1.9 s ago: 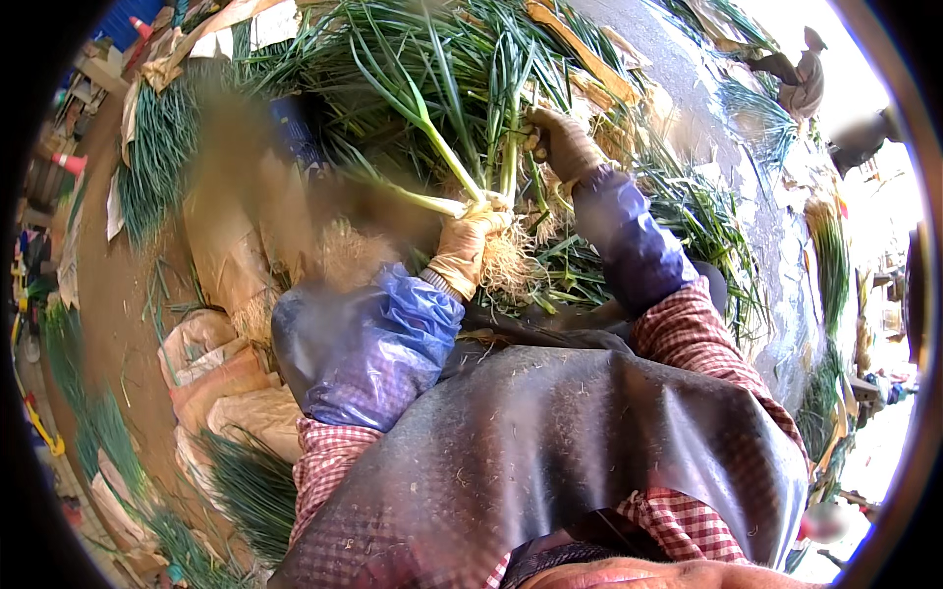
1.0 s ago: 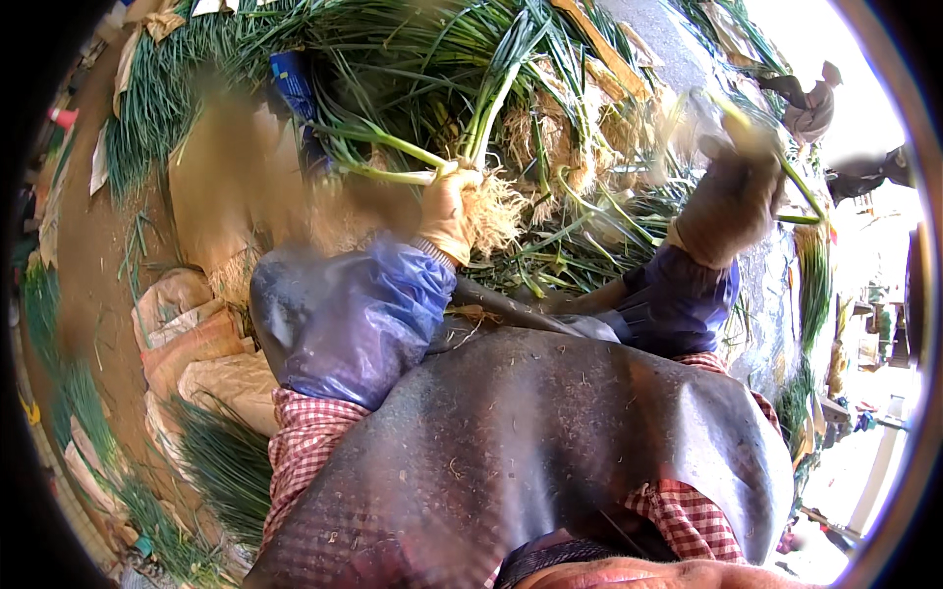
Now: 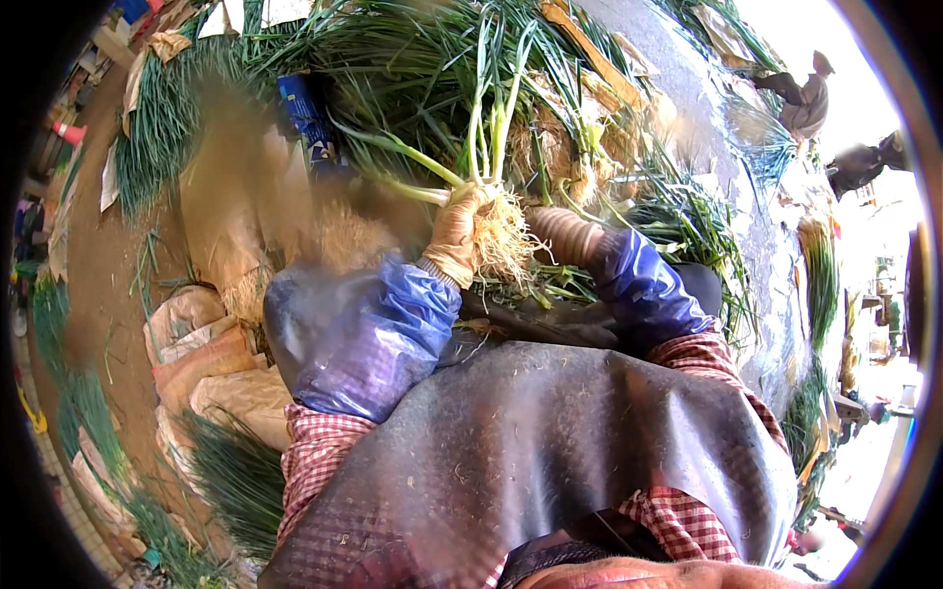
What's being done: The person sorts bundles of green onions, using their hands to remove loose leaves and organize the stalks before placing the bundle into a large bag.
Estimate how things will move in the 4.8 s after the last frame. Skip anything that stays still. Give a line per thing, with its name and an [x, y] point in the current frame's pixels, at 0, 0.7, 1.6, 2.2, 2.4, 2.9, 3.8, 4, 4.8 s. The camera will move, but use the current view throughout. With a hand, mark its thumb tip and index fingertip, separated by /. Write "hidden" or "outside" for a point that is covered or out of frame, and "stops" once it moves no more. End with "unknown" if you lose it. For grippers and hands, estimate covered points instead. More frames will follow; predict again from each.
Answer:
bunch of green onions: [476, 188] [487, 196] [496, 212] [504, 218] [486, 214] [363, 174] [425, 195] [474, 206] [505, 199]
left hand: [485, 188]/[492, 182] [506, 200]/[502, 190] [520, 220]/[513, 203] [520, 227]/[538, 214] [482, 225]/[509, 206] [368, 201]/[376, 145] [444, 213]/[443, 184] [499, 226]/[500, 206] [525, 221]/[527, 209]
right hand: [531, 241]/[526, 232] [563, 184]/[559, 183] [526, 202]/[541, 207] [512, 182]/[497, 196] [584, 153]/[574, 158] [503, 206]/[501, 197] [508, 193]/[514, 195] [538, 160]/[549, 174] [569, 183]/[547, 196]

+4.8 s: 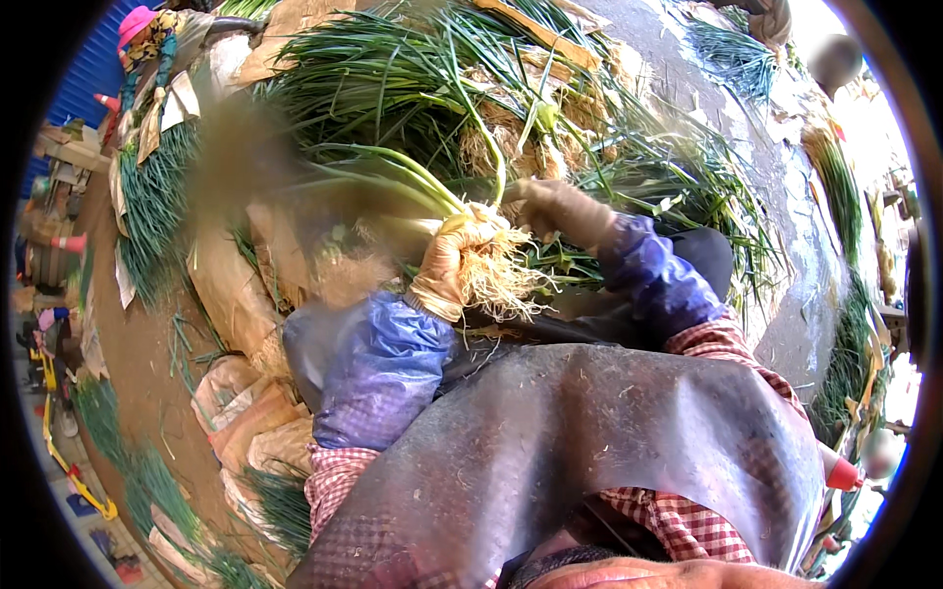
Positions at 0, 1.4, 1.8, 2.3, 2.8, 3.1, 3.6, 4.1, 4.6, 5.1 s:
bunch of green onions: [460, 215] [464, 225] [467, 227] [467, 225] [441, 225] [444, 230] [448, 215] stops
loose green onion leaf: hidden hidden hidden hidden hidden hidden hidden hidden [514, 145] [612, 94]
left hand: [486, 231]/[486, 217] [496, 243]/[506, 210] [498, 244]/[501, 231] [493, 241]/[492, 226] [468, 234]/[467, 215] [475, 238]/[474, 218] [478, 225]/[478, 206] stops
right hand: [523, 176]/[510, 194] [490, 207]/[488, 205] [508, 190]/[507, 194] [567, 158]/[563, 161] [633, 148]/[644, 130] [550, 132]/[561, 129] [547, 146]/[557, 144] [505, 166]/[508, 197] [530, 124]/[522, 131] [603, 101]/[589, 98]

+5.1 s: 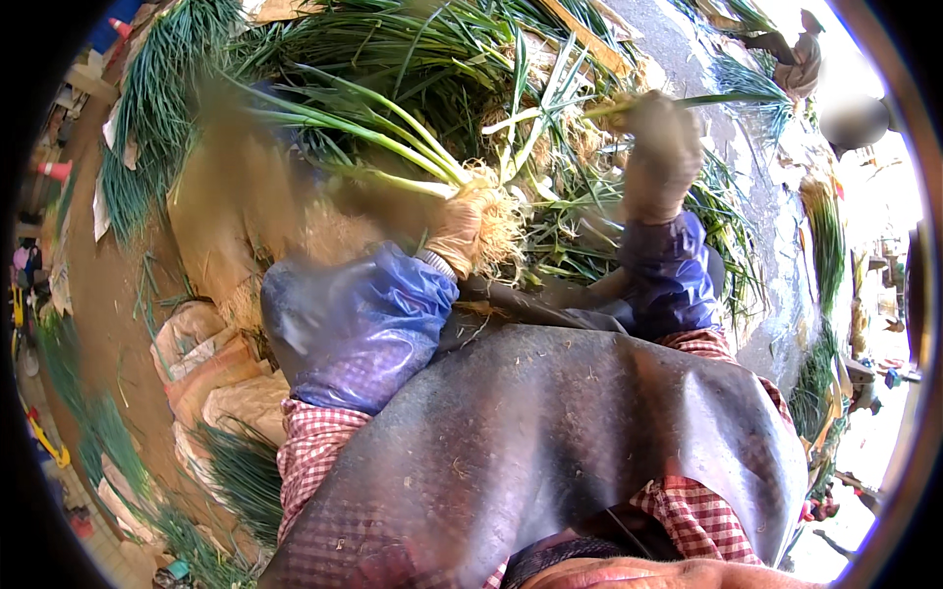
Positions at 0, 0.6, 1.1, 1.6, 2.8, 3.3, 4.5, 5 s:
bunch of green onions: [463, 183] [484, 191] [480, 174] [475, 176] [465, 180] [477, 185] [484, 196] [479, 198]
loose green onion leaf: hidden [550, 105] [631, 109] hidden hidden hidden hidden hidden
left hand: [497, 193]/[497, 185] [512, 202]/[499, 186] [501, 176]/[502, 172] [499, 186]/[492, 171] [486, 178]/[492, 169] [500, 205]/[501, 186] [513, 211]/[504, 183] [514, 204]/[501, 183]
right hand: [654, 107]/[640, 101] [533, 119]/[535, 130] [578, 134]/[565, 131] [514, 157]/[514, 174] [496, 182]/[491, 174] [525, 188]/[523, 170] [498, 145]/[520, 164] [492, 139]/[508, 152]

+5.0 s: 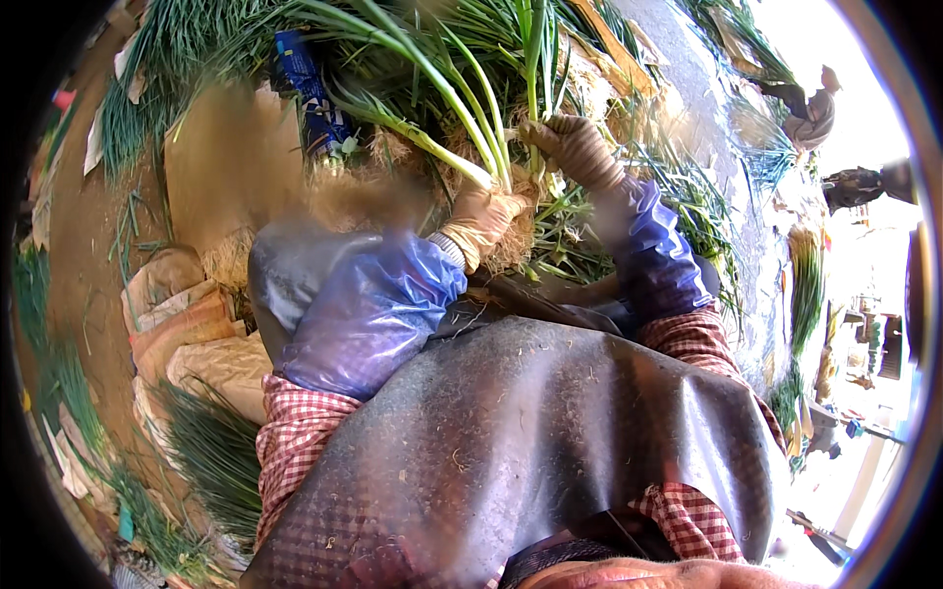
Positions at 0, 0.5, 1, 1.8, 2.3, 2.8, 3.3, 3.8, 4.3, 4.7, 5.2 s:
bunch of green onions: [500, 184] [490, 171] [501, 172] [503, 183] [494, 175] [501, 196] [485, 183] [379, 143] [375, 152] [403, 163] [423, 164]
left hand: [533, 196]/[524, 173] [513, 188]/[504, 164] [514, 171]/[510, 149] [525, 213]/[512, 184] [512, 186]/[516, 165] [529, 202]/[533, 202] [498, 199]/[505, 185] [376, 162]/[372, 109] [375, 160]/[406, 130] [404, 176]/[417, 136] [440, 177]/[448, 144]
right hand: [523, 128]/[534, 144] [558, 152]/[558, 164] [504, 160]/[507, 157] [518, 155]/[504, 135] [553, 238]/[552, 240] [517, 188]/[514, 183] [514, 173]/[527, 179] [509, 161]/[513, 134] [498, 179]/[488, 165] [527, 130]/[510, 109] [581, 28]/[584, 30]

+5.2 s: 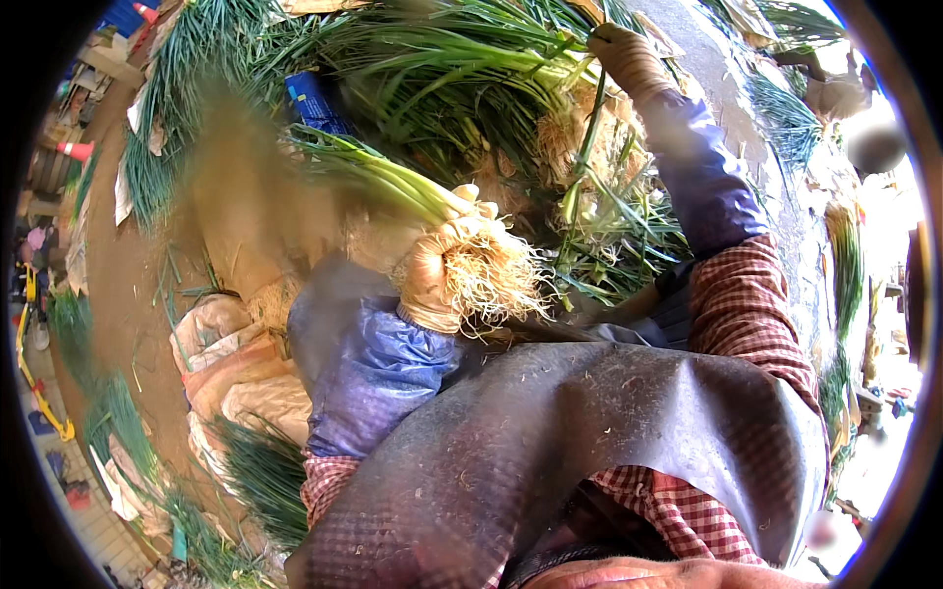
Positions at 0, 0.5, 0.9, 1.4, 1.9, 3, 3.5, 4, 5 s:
bunch of green onions: [448, 215] [458, 209] [481, 205] [488, 204] [486, 208] [518, 207] [509, 203] [497, 208] [508, 215]
thick broken green onion stalk: hidden hidden hidden hidden [586, 176] [535, 306] [558, 298] [559, 291] [562, 279]
left hand: [466, 229]/[471, 190] [467, 224]/[473, 186] [493, 217]/[502, 182] [494, 220]/[502, 187] [504, 217]/[508, 184] [532, 220]/[537, 191] [524, 222]/[530, 190] [509, 222]/[522, 189] [505, 227]/[531, 199]
right hand: [590, 40]/[594, 40] [647, 179]/[639, 162] [573, 119]/[588, 110] [666, 94]/[665, 101] [692, 88]/[672, 84] [603, 175]/[598, 177] [572, 188]/[572, 185] [666, 133]/[648, 133] [583, 136]/[576, 136]

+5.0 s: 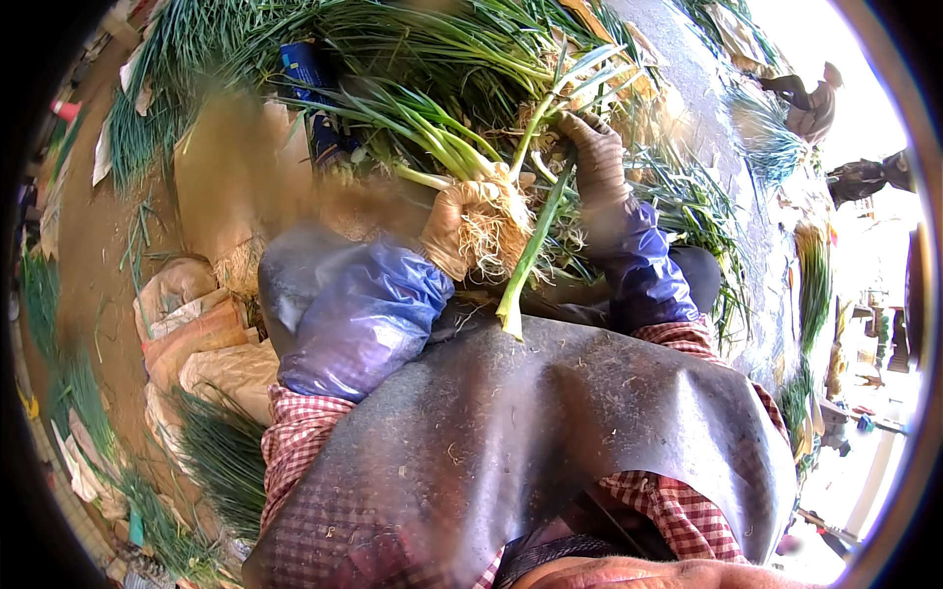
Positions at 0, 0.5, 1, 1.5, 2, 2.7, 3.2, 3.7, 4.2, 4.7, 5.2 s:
bunch of green onions: [486, 180] [460, 179] [488, 187] [417, 153] [441, 163] [490, 178] [490, 180] [498, 186] stops
thick broken green onion stalk: [533, 247] [555, 158] [431, 201] hidden hidden hidden hidden hidden hidden hidden hidden
left hand: [483, 190]/[509, 167] [475, 183]/[503, 163] [496, 209]/[512, 194] [410, 195]/[435, 133] [461, 190]/[473, 145] [499, 195]/[513, 169] [499, 200]/[514, 182] [495, 201]/[513, 187] [491, 206]/[515, 185] [500, 207]/[517, 200] [493, 205]/[516, 190]
right hand: [563, 114]/[556, 115] [655, 120]/[644, 114] [533, 165]/[530, 165] [656, 170]/[660, 178] [556, 84]/[554, 65] [536, 157]/[511, 149] [520, 157]/[515, 141] [547, 109]/[533, 106] [513, 111]/[496, 126] [545, 92]/[526, 98] [524, 186]/[513, 189]

